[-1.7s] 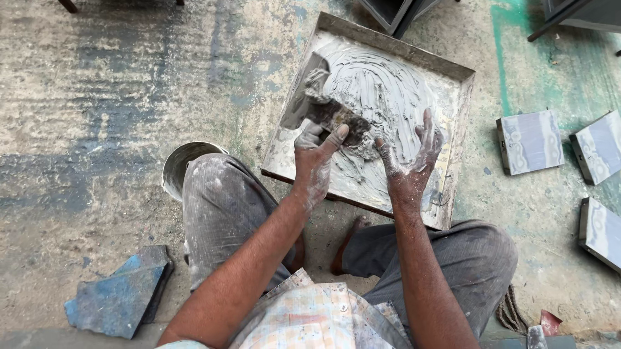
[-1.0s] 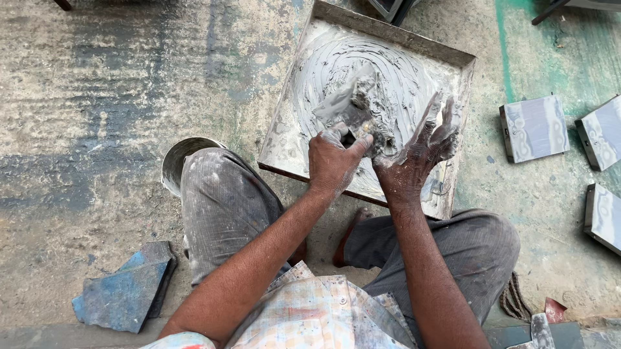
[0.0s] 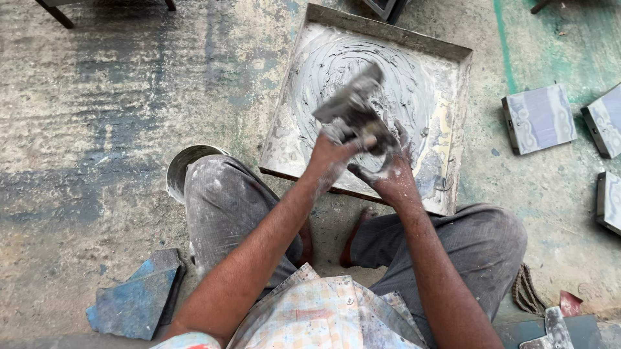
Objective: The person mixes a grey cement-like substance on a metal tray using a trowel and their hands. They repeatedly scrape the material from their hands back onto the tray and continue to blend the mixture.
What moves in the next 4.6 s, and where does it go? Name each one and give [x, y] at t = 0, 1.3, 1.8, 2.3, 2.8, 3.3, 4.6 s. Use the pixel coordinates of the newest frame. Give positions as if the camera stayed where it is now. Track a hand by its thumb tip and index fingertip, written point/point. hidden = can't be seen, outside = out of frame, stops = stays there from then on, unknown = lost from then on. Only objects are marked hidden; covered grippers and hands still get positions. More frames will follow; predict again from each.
left hand: [374, 142]/[367, 133] [361, 118]/[351, 126] [349, 108]/[347, 104] [360, 127]/[352, 133] [353, 101]/[346, 103] [360, 117]/[329, 115] [345, 109]/[340, 118]
right hand: [351, 168]/[380, 122] [357, 168]/[372, 133] [362, 169]/[368, 130] [362, 169]/[369, 137] [368, 171]/[368, 134] [369, 160]/[361, 128] [362, 153]/[372, 118]

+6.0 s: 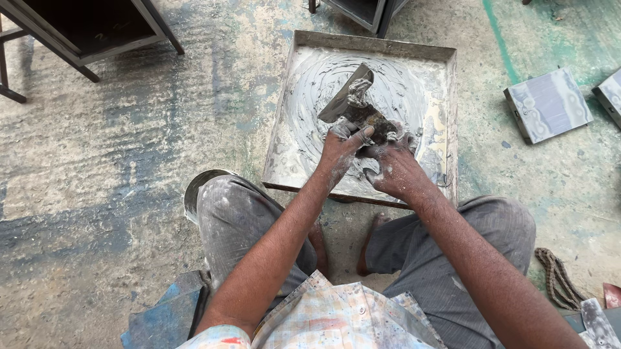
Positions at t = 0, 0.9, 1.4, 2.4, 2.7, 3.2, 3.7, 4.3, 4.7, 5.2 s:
left hand: [370, 128]/[368, 131] [360, 89]/[357, 84] [368, 96]/[366, 96] [353, 108]/[346, 118] [367, 76]/[366, 79] [373, 88]/[371, 87] [373, 119]/[373, 121] [370, 84]/[361, 88] [371, 96]/[362, 97] [371, 98]/[371, 104]
right hand: [375, 180]/[363, 153] [363, 164]/[362, 127] [361, 169]/[358, 133] [365, 159]/[371, 124] [366, 164]/[363, 128] [365, 165]/[360, 127] [365, 164]/[369, 138] [379, 165]/[370, 132] [376, 151]/[369, 123] [367, 144]/[375, 114]

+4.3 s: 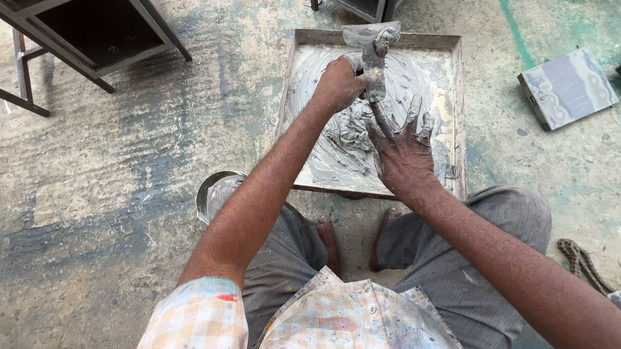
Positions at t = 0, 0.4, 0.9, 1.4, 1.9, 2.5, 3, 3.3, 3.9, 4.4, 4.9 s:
left hand: [370, 79]/[361, 84] [371, 91]/[362, 93] [371, 93]/[371, 99] [381, 144]/[387, 149] [397, 147]/[407, 147] [394, 135]/[400, 147] [394, 143]/[401, 151] [403, 151]/[415, 154] [370, 129]/[382, 126] [364, 145]/[375, 141] [394, 176]/[413, 173]
right hand: [381, 160]/[371, 127] [378, 145]/[370, 118] [369, 139]/[377, 109] [455, 117]/[407, 91] [423, 149]/[418, 123] [460, 198]/[431, 147] [513, 175]/[469, 109] [446, 148]/[414, 134] [442, 167]/[409, 148] [435, 176]/[428, 149] [418, 148]/[412, 103]

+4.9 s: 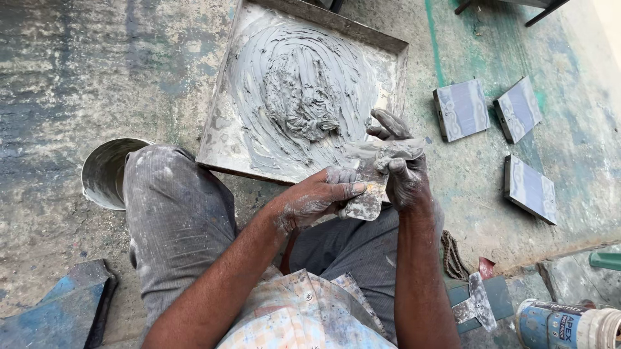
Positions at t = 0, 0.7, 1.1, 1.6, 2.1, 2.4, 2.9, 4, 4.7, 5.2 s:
left hand: [359, 187]/[371, 184] [346, 120]/[344, 131] [366, 141]/[354, 134] [369, 142]/[357, 145] [351, 132]/[353, 137] [356, 124]/[348, 116] [344, 136]/[341, 131] [312, 145]/[312, 155] [319, 160]/[319, 155] [345, 198]/[354, 193]
right hand: [396, 168]/[383, 115] [436, 191]/[372, 136] [435, 183]/[379, 139] [455, 173]/[383, 143] [476, 187]/[410, 111] [465, 191]/[419, 117] [471, 187]/[444, 116] [398, 168]/[456, 129] [392, 178]/[423, 124] [373, 165]/[354, 127]

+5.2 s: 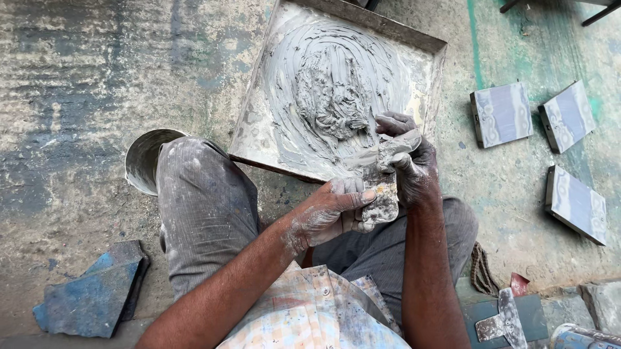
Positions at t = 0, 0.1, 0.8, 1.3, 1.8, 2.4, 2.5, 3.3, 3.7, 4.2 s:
left hand: [368, 194]/[378, 191] [371, 196]/[379, 195] [333, 159]/[330, 135] [341, 167]/[343, 176] [358, 179]/[365, 178] [354, 202]/[369, 192] [349, 200]/[364, 194] [338, 119]/[331, 120] [354, 131]/[341, 139] [356, 136]/[353, 141]
right hand: [398, 163]/[382, 125] [399, 166]/[382, 130] [440, 163]/[445, 127] [433, 169]/[471, 142] [419, 173]/[433, 120] [389, 172]/[367, 138] [385, 170]/[367, 137] [342, 200]/[335, 162] [352, 211]/[339, 170] [349, 199]/[354, 172]

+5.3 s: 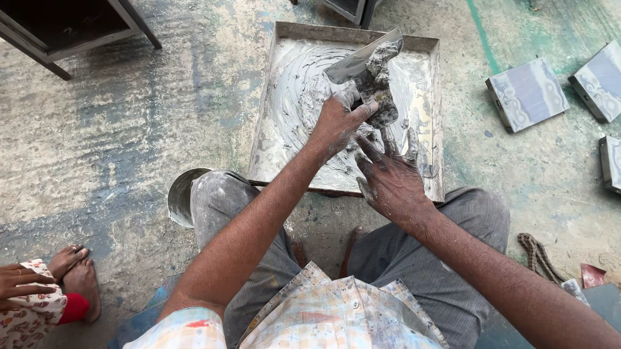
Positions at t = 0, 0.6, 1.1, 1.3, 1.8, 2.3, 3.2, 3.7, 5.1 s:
left hand: [375, 105]/[370, 104] [367, 121]/[366, 123] [349, 104]/[344, 112] [350, 108]/[343, 115] [381, 84]/[374, 87] [375, 112]/[366, 113] [370, 153]/[376, 149] [356, 128]/[361, 137] [335, 126]/[344, 127]
right hand: [361, 181]/[360, 159] [355, 185]/[359, 164] [365, 160]/[389, 120] [350, 154]/[369, 116] [354, 169]/[356, 142] [347, 166]/[354, 145] [412, 144]/[383, 106] [444, 176]/[398, 127] [363, 181]/[351, 153]

